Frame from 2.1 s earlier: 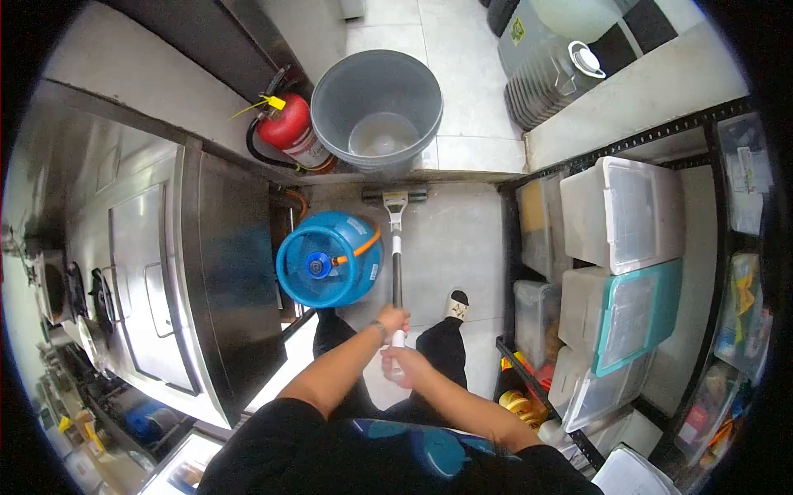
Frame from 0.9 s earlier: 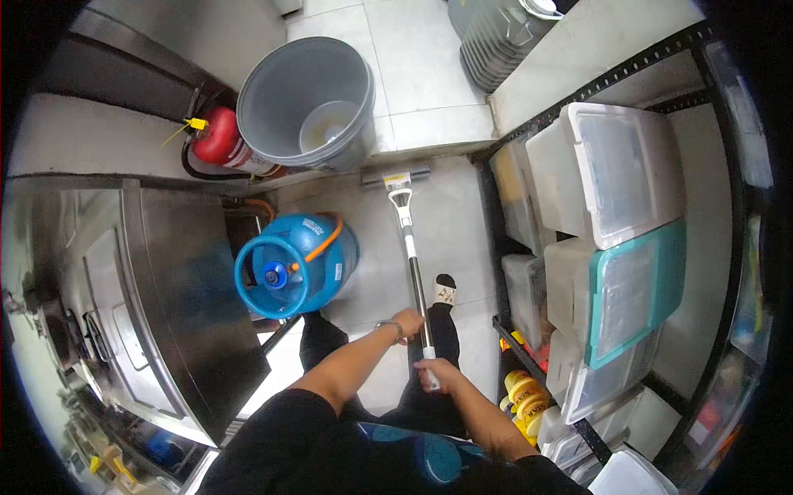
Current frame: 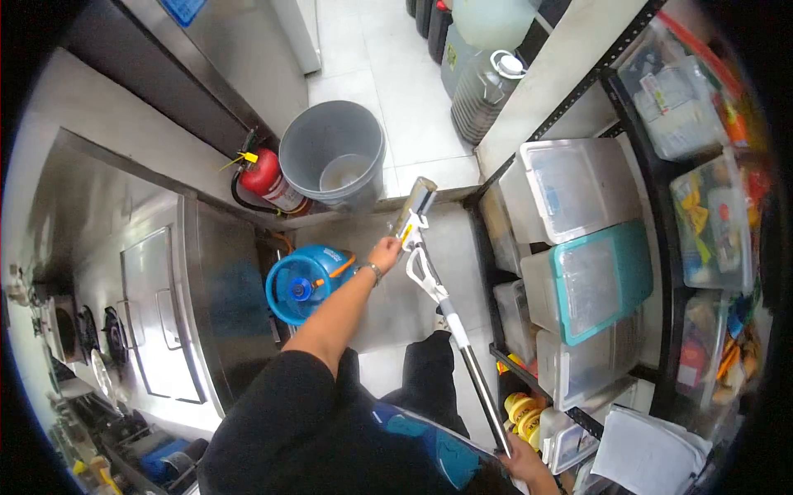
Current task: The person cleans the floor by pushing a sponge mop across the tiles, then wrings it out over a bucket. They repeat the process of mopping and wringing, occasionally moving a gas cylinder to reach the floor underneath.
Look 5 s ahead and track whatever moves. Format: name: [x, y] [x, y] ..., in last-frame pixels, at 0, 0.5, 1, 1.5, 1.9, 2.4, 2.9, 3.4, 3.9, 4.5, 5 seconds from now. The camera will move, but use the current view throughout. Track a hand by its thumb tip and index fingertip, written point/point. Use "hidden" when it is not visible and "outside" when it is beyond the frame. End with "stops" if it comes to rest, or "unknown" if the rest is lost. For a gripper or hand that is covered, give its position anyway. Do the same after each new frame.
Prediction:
sponge mop with metal handle: [449, 312] [427, 312] [373, 249] [346, 238] [355, 245] [355, 249] [370, 263] [366, 258] [345, 242] [347, 241] [357, 254]
left hand: [399, 238]/[394, 242] [338, 164]/[354, 180] [267, 212]/[273, 221] [269, 220]/[275, 233] [276, 222]/[282, 235] [273, 224]/[277, 239] [278, 147]/[285, 161] [269, 189]/[273, 195] [276, 226]/[282, 235] [276, 221]/[280, 229] [277, 213]/[280, 225]
right hand: [494, 457]/[497, 446] outside/[505, 484] [471, 436]/[484, 423] [446, 434]/[459, 417] [445, 438]/[460, 425] [447, 449]/[462, 433] [446, 454]/[464, 439] [447, 443]/[463, 426] [432, 433]/[449, 413] stops

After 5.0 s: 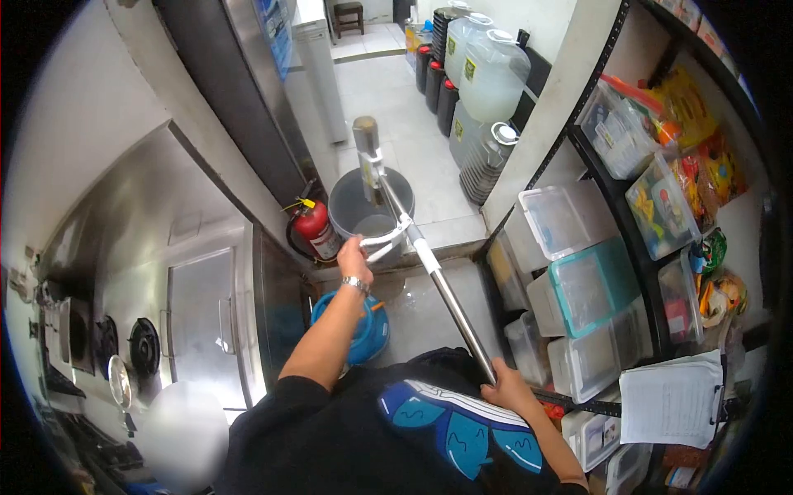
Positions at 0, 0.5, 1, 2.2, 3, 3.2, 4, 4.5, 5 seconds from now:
sponge mop with metal handle: [425, 254] [443, 273] [503, 329] [440, 318] [425, 305] [426, 305] [428, 299] [430, 301] [458, 308]
left hand: [357, 234]/[359, 242] [395, 182]/[392, 190] [491, 256]/[473, 255] [368, 352]/[366, 353] [436, 353]/[435, 361] [437, 348]/[438, 356] [439, 341]/[442, 346] [443, 346]/[445, 352] [482, 363]/[483, 367]
right hand: [482, 389]/[491, 370] [494, 405]/[493, 387] [535, 467]/[536, 456] [456, 383]/[459, 382] [425, 361]/[424, 361] [428, 353]/[426, 354] [442, 344]/[438, 343] [442, 352]/[440, 352] [481, 374]/[479, 358]

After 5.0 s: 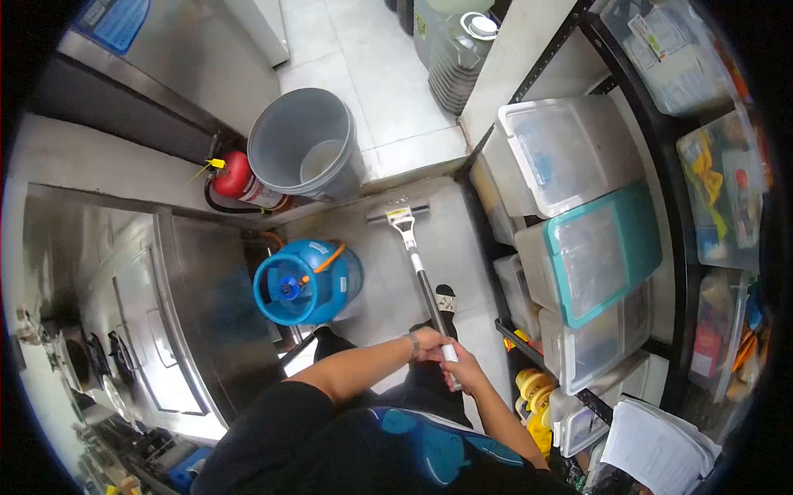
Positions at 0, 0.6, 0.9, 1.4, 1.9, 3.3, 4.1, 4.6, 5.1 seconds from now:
sponge mop with metal handle: [419, 270] [442, 257] [436, 246] [431, 245] [429, 257] [409, 158] [362, 176] [320, 197] [324, 195]
left hand: [452, 339]/[454, 344] [464, 319]/[456, 314] [458, 276]/[457, 272] [463, 274]/[464, 266] [362, 352]/[361, 354] [282, 414]/[285, 415] [278, 397]/[281, 399] [279, 398]/[282, 399] [251, 367]/[257, 364]
right hand: [443, 367]/[444, 342] [472, 330]/[473, 319] [468, 317]/[471, 308] [458, 327]/[464, 318] [438, 337]/[451, 321] [401, 117]/[420, 103] [319, 149]/[334, 145] [275, 174]/[292, 158] [293, 254]/[298, 244]

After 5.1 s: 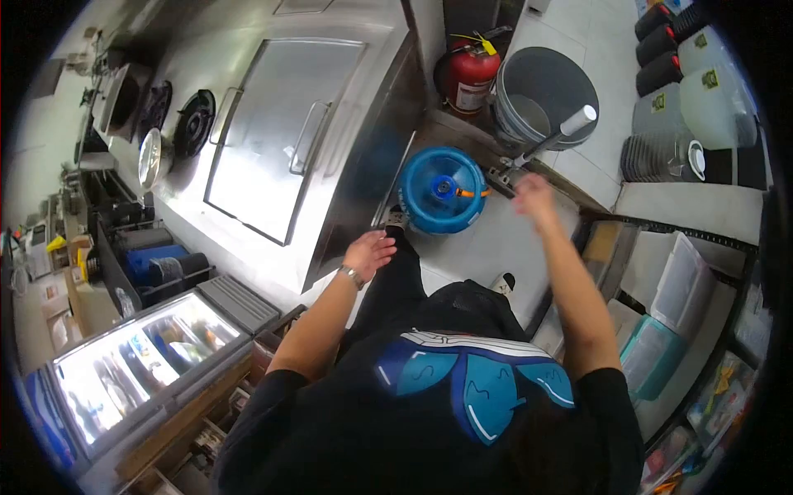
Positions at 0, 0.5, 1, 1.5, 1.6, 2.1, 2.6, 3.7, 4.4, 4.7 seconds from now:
silver wristwatch: hidden hidden [398, 250] [380, 250] [382, 250] [399, 243] [504, 253] [546, 419] [538, 431] [563, 364]
left hand: [378, 233]/[383, 234] [398, 197]/[402, 198] [416, 182]/[419, 181] [405, 187]/[411, 187] [407, 189]/[413, 189] [421, 228]/[430, 219] [447, 304]/[456, 291] [547, 391]/[551, 384] [548, 392]/[556, 389] [554, 373]/[564, 364]
right hand: [516, 184]/[520, 177] [389, 260]/[386, 254] [408, 260]/[405, 238] [404, 282]/[400, 277] [401, 276]/[401, 272] [409, 254]/[415, 252] [531, 214]/[522, 225] [532, 425]/[544, 405] [532, 435]/[540, 433] [561, 373]/[572, 366]

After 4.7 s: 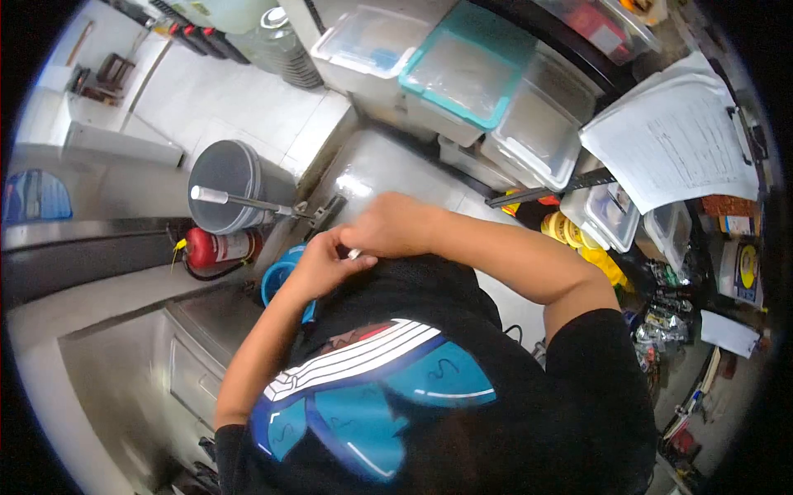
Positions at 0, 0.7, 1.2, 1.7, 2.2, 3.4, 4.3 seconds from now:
silver wristwatch: [354, 254] [338, 268] [327, 277] [320, 284] hidden hidden hidden
left hand: [372, 260]/[368, 244] [285, 274]/[297, 287] [289, 269]/[298, 283] [283, 280]/[292, 294] [284, 283]/[293, 289] [226, 310]/[271, 261] [237, 349]/[263, 275]
right hand: [373, 250]/[365, 237] [395, 258]/[396, 254] [329, 292]/[313, 274] [337, 289]/[331, 284] [335, 312]/[336, 314] [286, 316]/[281, 305] [294, 316]/[291, 312]

